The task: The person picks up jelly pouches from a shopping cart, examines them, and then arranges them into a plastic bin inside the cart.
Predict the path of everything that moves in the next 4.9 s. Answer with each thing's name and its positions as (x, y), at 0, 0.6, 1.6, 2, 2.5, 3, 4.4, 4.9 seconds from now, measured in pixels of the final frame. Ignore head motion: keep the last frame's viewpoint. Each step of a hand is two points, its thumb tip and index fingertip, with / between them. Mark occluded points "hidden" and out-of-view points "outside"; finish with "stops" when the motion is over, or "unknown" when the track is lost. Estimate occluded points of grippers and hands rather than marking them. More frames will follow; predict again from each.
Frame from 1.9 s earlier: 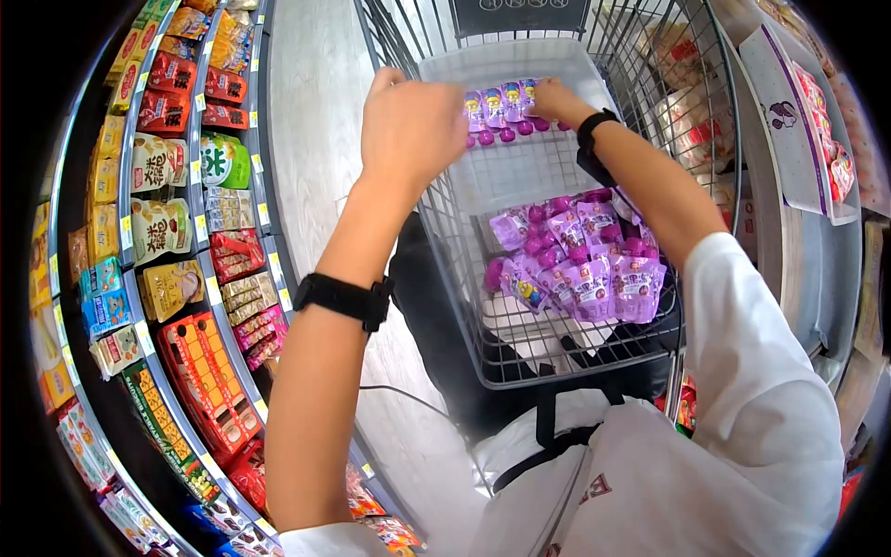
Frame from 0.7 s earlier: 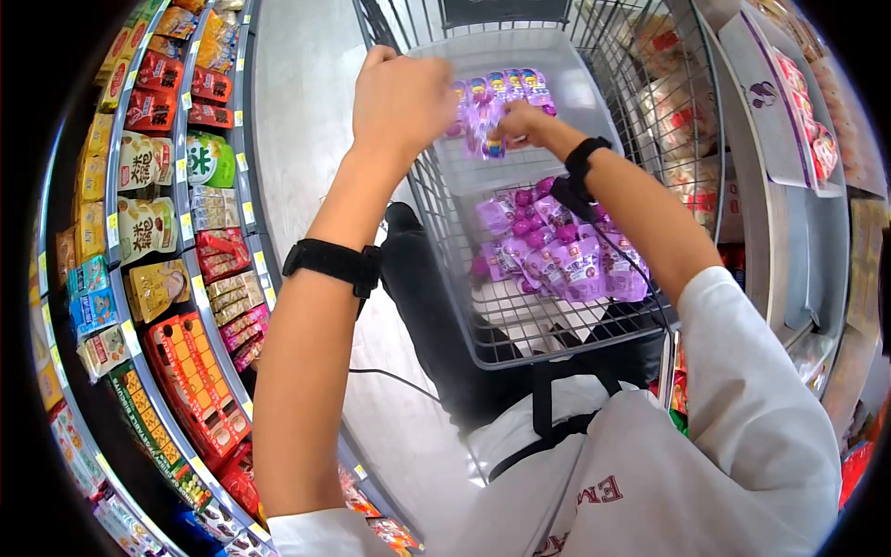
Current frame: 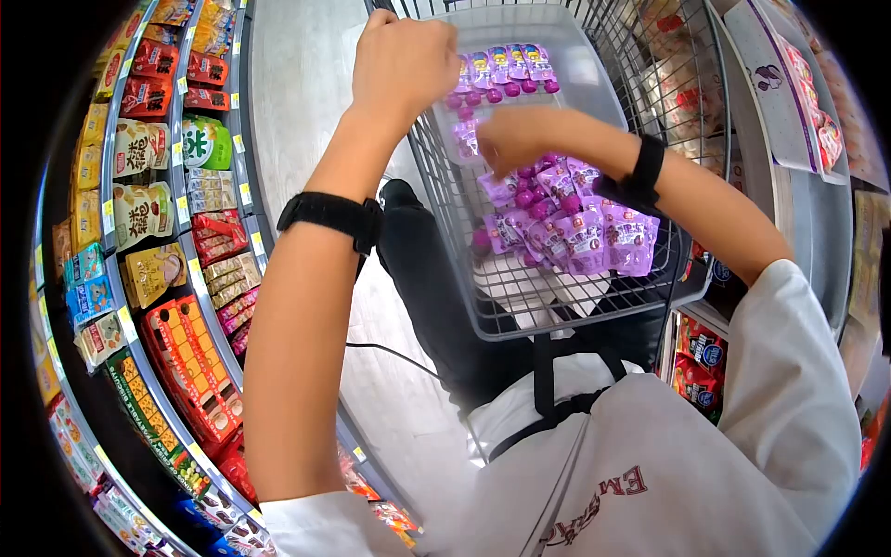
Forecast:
purple jelly pouch: (546, 241) (518, 225) (492, 136) (489, 137) (487, 137) hidden (486, 133) (486, 133)
purple jelly pouch: hidden hidden (508, 236) (508, 236) (508, 236) (508, 236) (516, 128) (513, 132)
left hand: (446, 45)/(450, 48) (442, 51)/(432, 58) (447, 46)/(439, 54) stops
right hand: (500, 174)/(510, 161) (534, 197)/(526, 198) (469, 118)/(473, 107) (483, 135)/(500, 124) (478, 142)/(489, 133) (512, 185)/(520, 166) (492, 105)/(513, 97) (502, 121)/(515, 121)

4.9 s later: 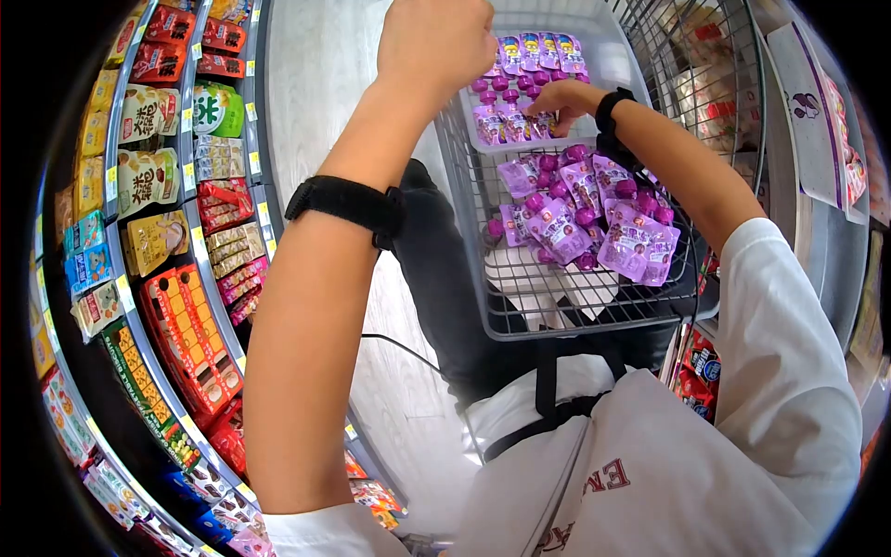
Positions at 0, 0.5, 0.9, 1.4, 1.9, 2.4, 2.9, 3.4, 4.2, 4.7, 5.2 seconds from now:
purple jelly pouch: (558, 231) (558, 231) (562, 246) (571, 71) (562, 118) (560, 117) (553, 127) stops
purple jelly pouch: hidden hidden hidden (537, 219) (537, 219) (537, 219) (526, 221) (514, 224) (576, 113) (571, 130) (571, 130)
right hand: (529, 111)/(541, 111) (542, 219)/(540, 196) (534, 223)/(533, 212) (568, 46)/(591, 56) (551, 104)/(575, 106) (563, 110)/(579, 112) (522, 228)/(519, 211) (534, 221)/(533, 205) (571, 114)/(584, 112) (510, 217)/(501, 191) (520, 229)/(502, 212)

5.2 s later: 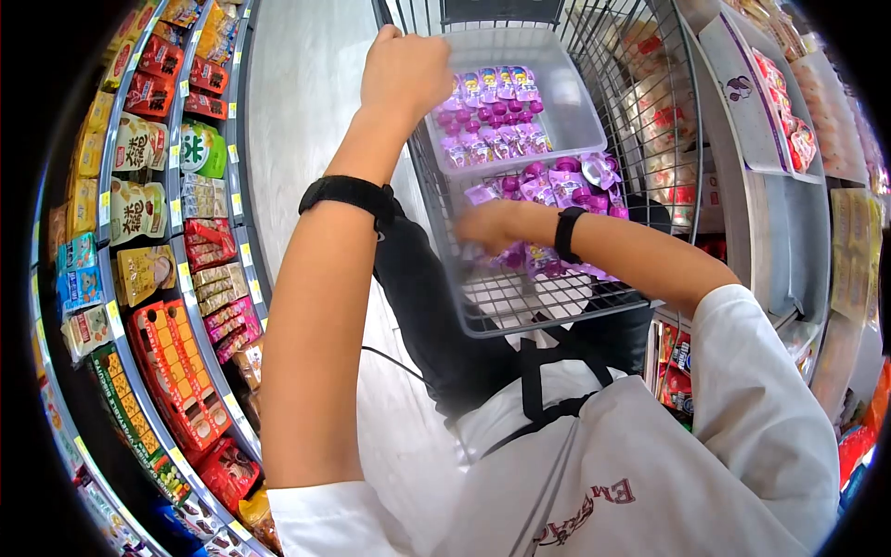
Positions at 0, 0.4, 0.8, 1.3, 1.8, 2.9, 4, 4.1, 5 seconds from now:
purple jelly pouch: (480, 246) (537, 155) (541, 135) (543, 137) (534, 159) stops
purple jelly pouch: hidden hidden hidden hidden hidden (549, 265) (532, 232) (522, 236) (520, 283)
left hand: (437, 66)/(433, 67) (433, 60)/(433, 62) (440, 67)/(428, 71) (441, 67)/(431, 70) (443, 68)/(437, 72) (413, 114)/(418, 112) (543, 217)/(471, 175) (518, 225)/(472, 194) (485, 278)/(470, 238)
right hand: (489, 244)/(472, 231) (559, 153)/(553, 130) (543, 121)/(555, 99) (547, 140)/(547, 129) (545, 227)/(494, 207) (592, 287)/(565, 264) (529, 218)/(524, 192) (518, 214)/(518, 197) (529, 195)/(524, 219)

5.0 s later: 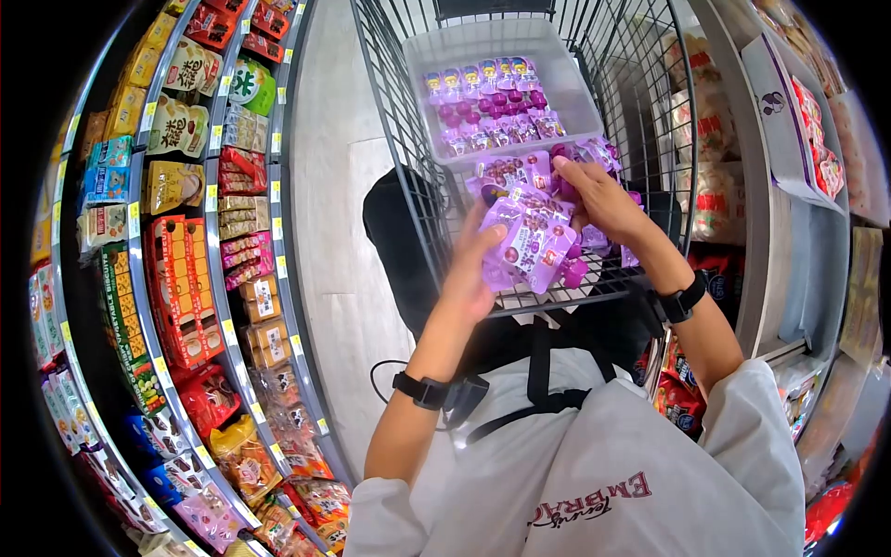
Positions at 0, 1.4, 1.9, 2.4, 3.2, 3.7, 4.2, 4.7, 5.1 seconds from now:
purple jelly pouch: (535, 245) (442, 94) stops
purple jelly pouch: hidden (504, 260) (493, 178) (463, 87) stops
purple jelly pouch: hidden hidden (500, 257) (505, 258) (504, 249) (488, 72) (486, 82) stops
purple jelly pouch: hidden hidden hidden hidden hidden (511, 258) (498, 237) (513, 72) (498, 73)
left hand: (502, 222)/(496, 190) (473, 256)/(480, 235) (473, 253)/(480, 228) (477, 252)/(478, 237) (480, 236)/(484, 233) (500, 253)/(493, 236) (482, 249)/(471, 225) (495, 244)/(494, 229) (497, 248)/(495, 233)
right hand: (556, 155)/(549, 181) (449, 98)/(457, 98) (503, 173)/(501, 173) (466, 84)/(475, 85) (510, 254)/(499, 218) (485, 66)/(494, 63) (479, 147)/(491, 152) (517, 74)/(521, 64) (487, 89)/(500, 69)

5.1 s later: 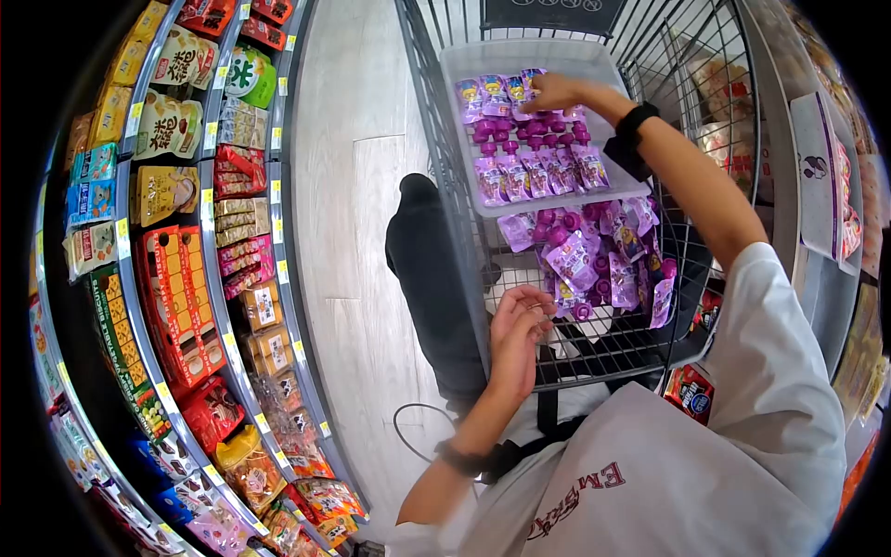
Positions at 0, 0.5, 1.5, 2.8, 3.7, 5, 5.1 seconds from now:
purple jelly pouch: (572, 260) hidden hidden (576, 86) (563, 89) stops
purple jelly pouch: hidden hidden hidden (539, 305) (533, 227) (585, 94) (585, 94)
left hand: (539, 306)/(537, 288) (540, 308)/(536, 290) (541, 305)/(538, 287) (555, 303)/(543, 275) (520, 284)/(520, 251) (551, 290)/(550, 272) (550, 290)/(551, 275)
right hand: (524, 106)/(538, 82) (597, 283)/(539, 240) (597, 270)/(571, 259) (583, 85)/(591, 74) (549, 215)/(539, 177) (609, 270)/(583, 224) (613, 281)/(571, 222)

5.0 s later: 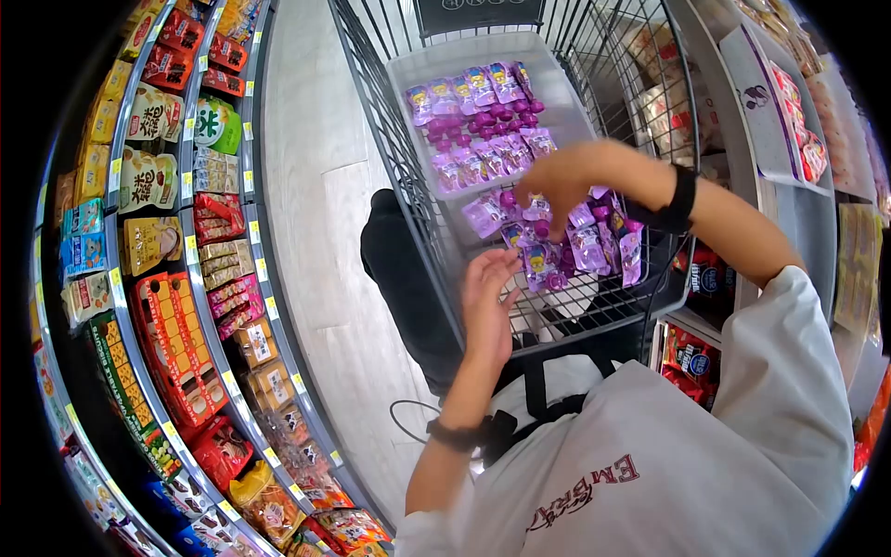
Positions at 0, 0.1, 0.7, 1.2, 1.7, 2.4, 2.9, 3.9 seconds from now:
purple jelly pouch: hidden hidden hidden hidden (530, 267) (532, 299) (511, 282) (499, 301)
purple jelly pouch: hidden hidden hidden hidden hidden (581, 298) (555, 235) (540, 144)
left hand: (505, 264)/(503, 249) (504, 264)/(504, 251) (507, 285)/(507, 272) (505, 295)/(508, 281) (511, 291)/(505, 275) (572, 327)/(527, 254) (554, 314)/(508, 244) (498, 281)/(486, 261)
right hand: (561, 236)/(530, 201) (573, 251)/(521, 203) (541, 228)/(508, 208) (536, 218)/(533, 215) (549, 243)/(538, 243) (542, 278)/(534, 267) (520, 214)/(514, 230) (556, 159)/(547, 131)

